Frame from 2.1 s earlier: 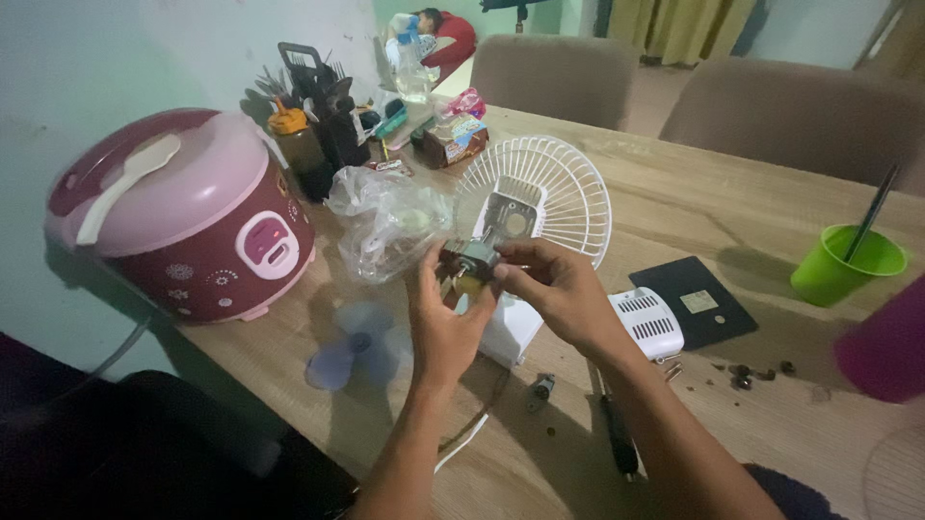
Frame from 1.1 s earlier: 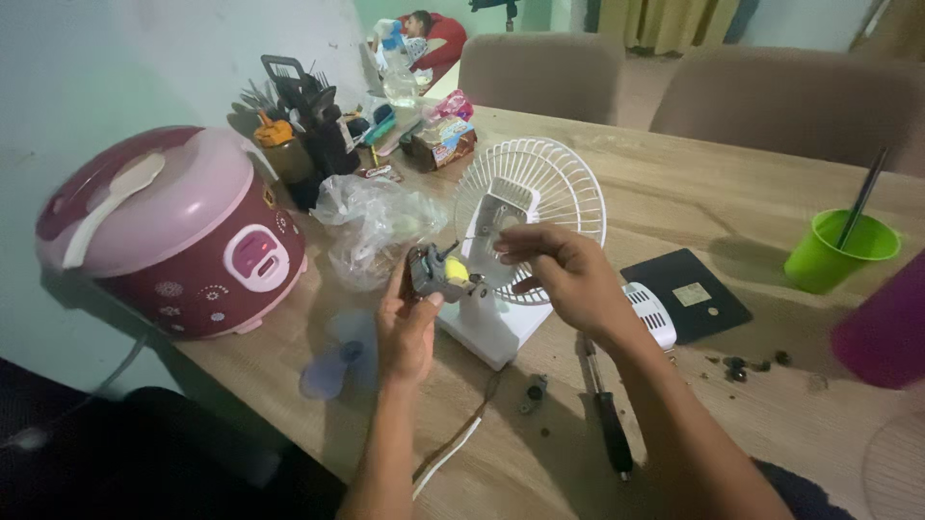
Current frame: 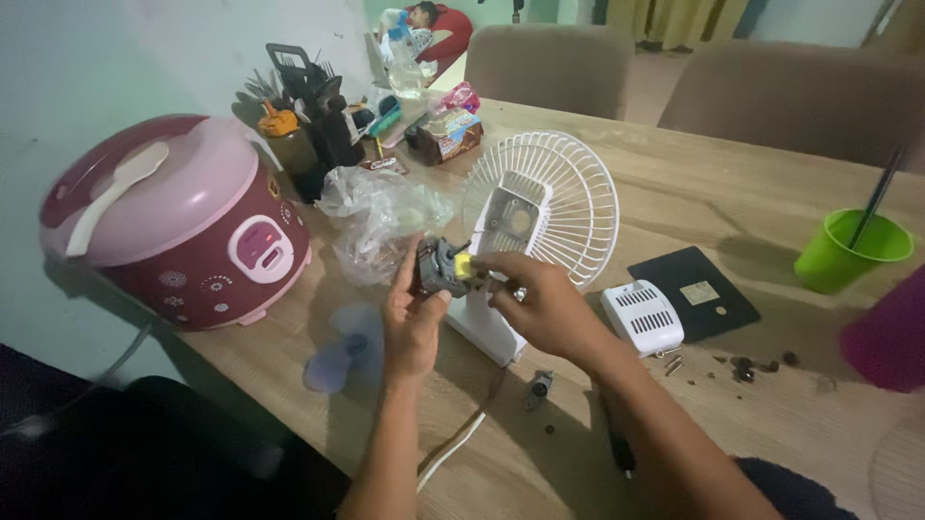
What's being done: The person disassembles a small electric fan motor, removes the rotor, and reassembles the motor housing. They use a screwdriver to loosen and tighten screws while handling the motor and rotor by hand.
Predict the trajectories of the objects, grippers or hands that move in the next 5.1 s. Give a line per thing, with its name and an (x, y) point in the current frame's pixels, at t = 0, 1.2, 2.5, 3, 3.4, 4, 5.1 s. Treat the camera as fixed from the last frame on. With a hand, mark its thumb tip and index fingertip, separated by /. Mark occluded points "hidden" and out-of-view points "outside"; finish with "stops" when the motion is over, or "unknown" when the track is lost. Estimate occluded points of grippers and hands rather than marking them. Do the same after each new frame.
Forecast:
small metal fan motor with yellow coil: (447, 267) (473, 266) (503, 259) (503, 260) (499, 263) (495, 256) (495, 253)
grey metal bearing bracket: (539, 389) (539, 389) (539, 389) (539, 389) (539, 389) (533, 389) (512, 283)
left hand: (444, 297)/(421, 239) (451, 277)/(437, 244) (493, 286)/(479, 254) (492, 282)/(479, 255) (491, 282)/(478, 257) (480, 277)/(473, 253) (484, 275)/(473, 249)
right hand: (495, 296)/(472, 261) (485, 295)/(492, 247) (526, 281)/(521, 233) (523, 285)/(525, 230) (563, 348)/(553, 326) (552, 393)/(545, 380) (537, 277)/(522, 271)

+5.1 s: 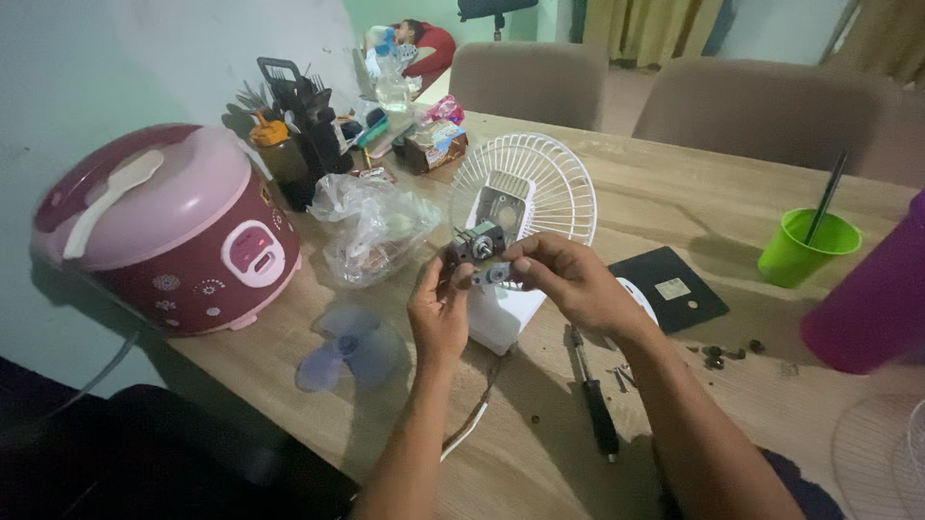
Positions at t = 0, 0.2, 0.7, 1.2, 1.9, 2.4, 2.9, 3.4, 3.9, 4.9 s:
grey metal bearing bracket: (494, 273) (490, 270) (500, 257) (489, 256) (485, 256) (484, 256) (479, 266) (471, 269) (466, 264) (461, 265)
left hand: (469, 268)/(457, 244) (467, 269)/(455, 245) (468, 271)/(460, 249) (470, 272)/(457, 248) (473, 274)/(455, 248) (468, 271)/(457, 246) (460, 277)/(449, 256) (456, 280)/(449, 254) stops
right hand: (518, 267)/(504, 262) (516, 261)/(502, 257) (529, 251)/(513, 245) (517, 246)/(501, 239) (510, 248)/(500, 236) (508, 249)/(499, 237) (504, 260)/(503, 247) (494, 264)/(495, 249) (490, 259)/(491, 246) (480, 277)/(480, 254)

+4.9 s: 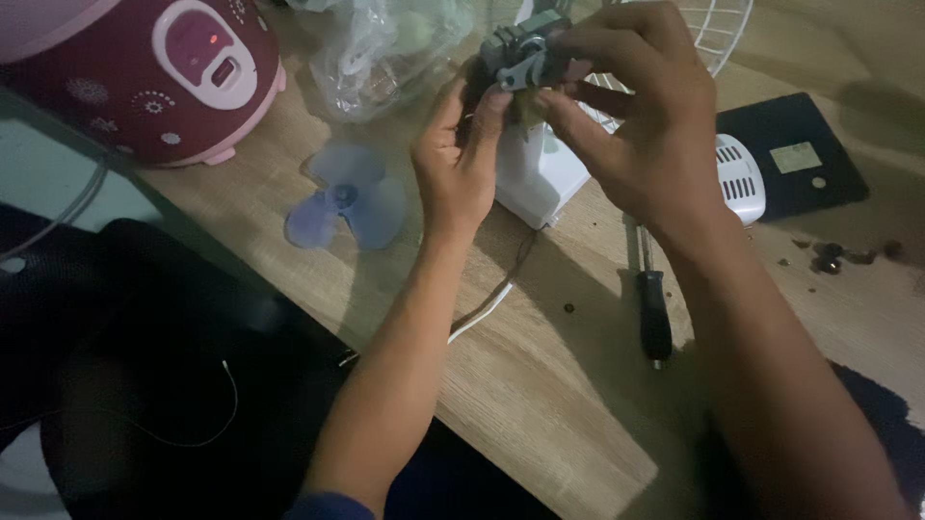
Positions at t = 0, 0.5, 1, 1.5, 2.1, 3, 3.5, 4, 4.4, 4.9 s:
small metal fan motor with yellow coil: (523, 55) (527, 53) (527, 48) (528, 51) (527, 68) (528, 65) (530, 69) stops
grey metal bearing bracket: (523, 69) (527, 69) (524, 65) (525, 69) (531, 83) (534, 67) (537, 78) (540, 80) (535, 84) (540, 89)
left hand: (500, 100)/(489, 54) (508, 100)/(496, 54) (508, 102)/(498, 51) (517, 105)/(499, 58) (526, 116)/(503, 68) (492, 101)/(504, 84) (496, 110)/(495, 63) (518, 114)/(503, 60) (510, 115)/(503, 60) (514, 121)/(498, 66)
right hand: (550, 97)/(560, 49) (551, 86)/(559, 52) (552, 87)/(559, 49) (548, 84)/(557, 46) (557, 94)/(559, 61) (576, 67)/(574, 30) (579, 75)/(566, 21) (587, 74)/(582, 7) (576, 75)/(567, 24) (578, 78)/(564, 27)

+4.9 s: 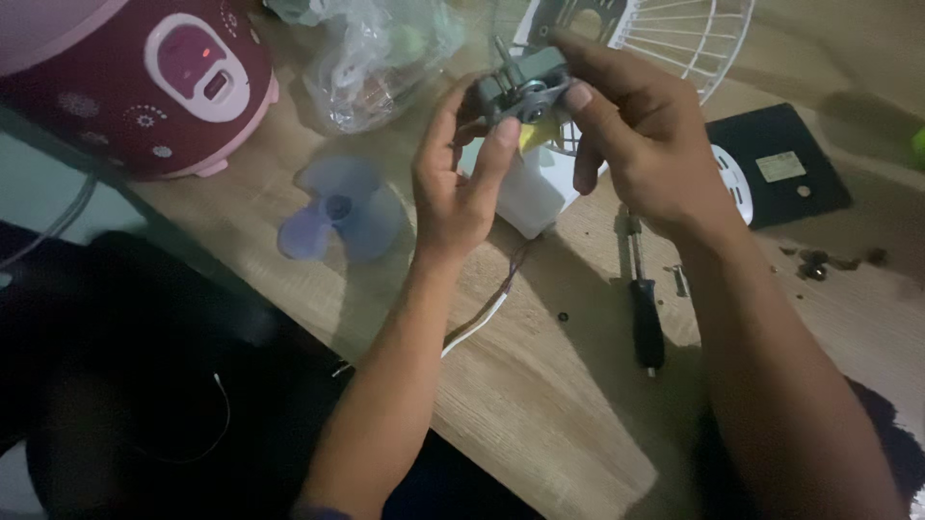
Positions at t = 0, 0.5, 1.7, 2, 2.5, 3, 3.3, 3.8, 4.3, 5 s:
small metal fan motor with yellow coil: (523, 91) (522, 100) (529, 94) (528, 91) (549, 84) (531, 88) (530, 90) (527, 93) (531, 101) (530, 102)
grey metal bearing bracket: (532, 104) (531, 114) (539, 109) (537, 102) (562, 100) (540, 99) (536, 102) (530, 105) stops
left hand: (506, 135)/(490, 81) (527, 144)/(492, 80) (509, 143)/(488, 89) (507, 139)/(487, 85) (528, 145)/(505, 88) (495, 131)/(480, 86) (487, 125)/(480, 82) (483, 123)/(479, 74) (492, 121)/(487, 68) (496, 123)/(487, 70)
right hand: (569, 94)/(554, 43) (570, 100)/(568, 25) (578, 95)/(558, 51) (574, 92)/(558, 44) (596, 78)/(573, 34) (580, 90)/(574, 35) (574, 103)/(577, 35) (568, 114)/(570, 51) (606, 141)/(601, 100) (654, 290)/(650, 273)

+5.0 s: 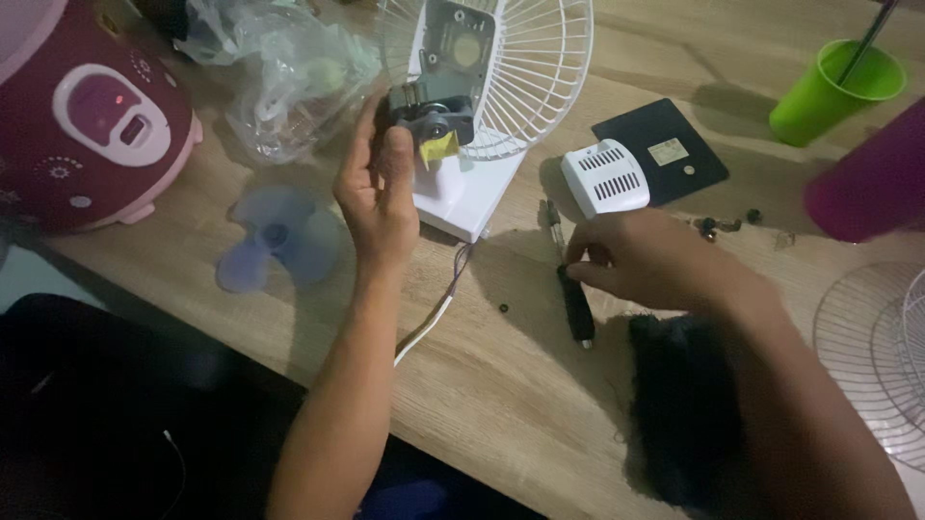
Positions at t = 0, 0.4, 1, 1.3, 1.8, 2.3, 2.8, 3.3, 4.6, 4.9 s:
grey metal bearing bracket: (435, 126) (436, 124) (440, 125) (441, 128) (440, 125) (439, 124) (441, 127) (446, 126) (454, 129) (455, 129)
small black washer: (503, 308) (503, 308) (502, 299) (487, 225) (479, 220) (472, 233) (475, 232) (474, 224) hidden hidden
left hand: (401, 139)/(389, 93) (403, 138)/(388, 92) (404, 139)/(391, 94) (405, 140)/(392, 99) (404, 140)/(392, 98) (403, 142)/(391, 97) (404, 143)/(393, 99) (410, 143)/(392, 98) (427, 147)/(401, 103) (428, 149)/(402, 103)
right hand: (569, 274)/(567, 260) (514, 306)/(504, 299) (504, 312)/(502, 298) (505, 245)/(493, 231) (493, 217)/(485, 204) (484, 239)/(481, 225) (482, 241)/(477, 217) (480, 233)/(476, 221) (465, 153)/(477, 140) (464, 150)/(501, 110)

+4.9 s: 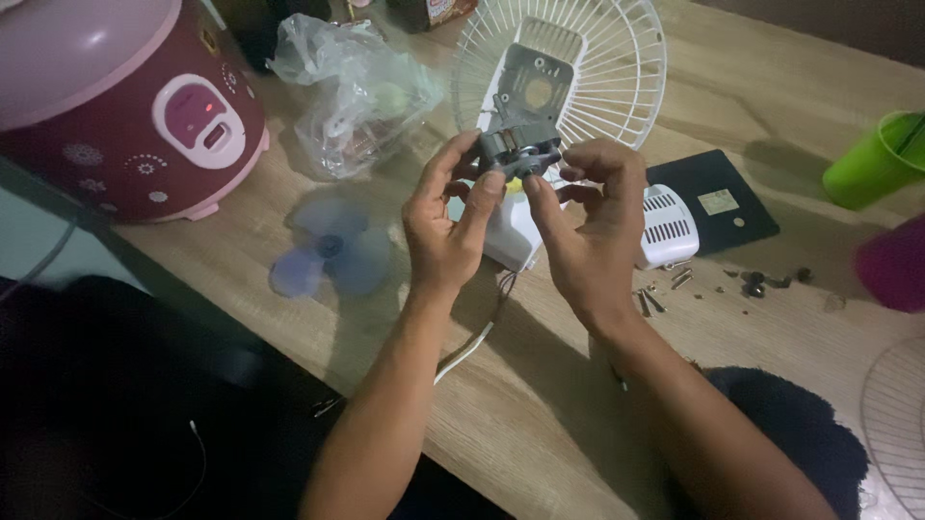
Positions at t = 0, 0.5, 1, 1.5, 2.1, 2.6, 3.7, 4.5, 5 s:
left hand: (497, 181)/(474, 135) (488, 179)/(472, 132) (494, 180)/(476, 133) (505, 182)/(472, 127) (504, 182)/(469, 129) (506, 182)/(471, 129) (507, 189)/(466, 131) (502, 195)/(474, 133) (506, 197)/(476, 139)
right hand: (531, 185)/(570, 152) (527, 180)/(555, 125) (530, 179)/(551, 123) (527, 182)/(546, 125) (531, 184)/(541, 125) (531, 179)/(546, 124) (522, 185)/(541, 129) (530, 193)/(551, 141) (531, 196)/(552, 143)

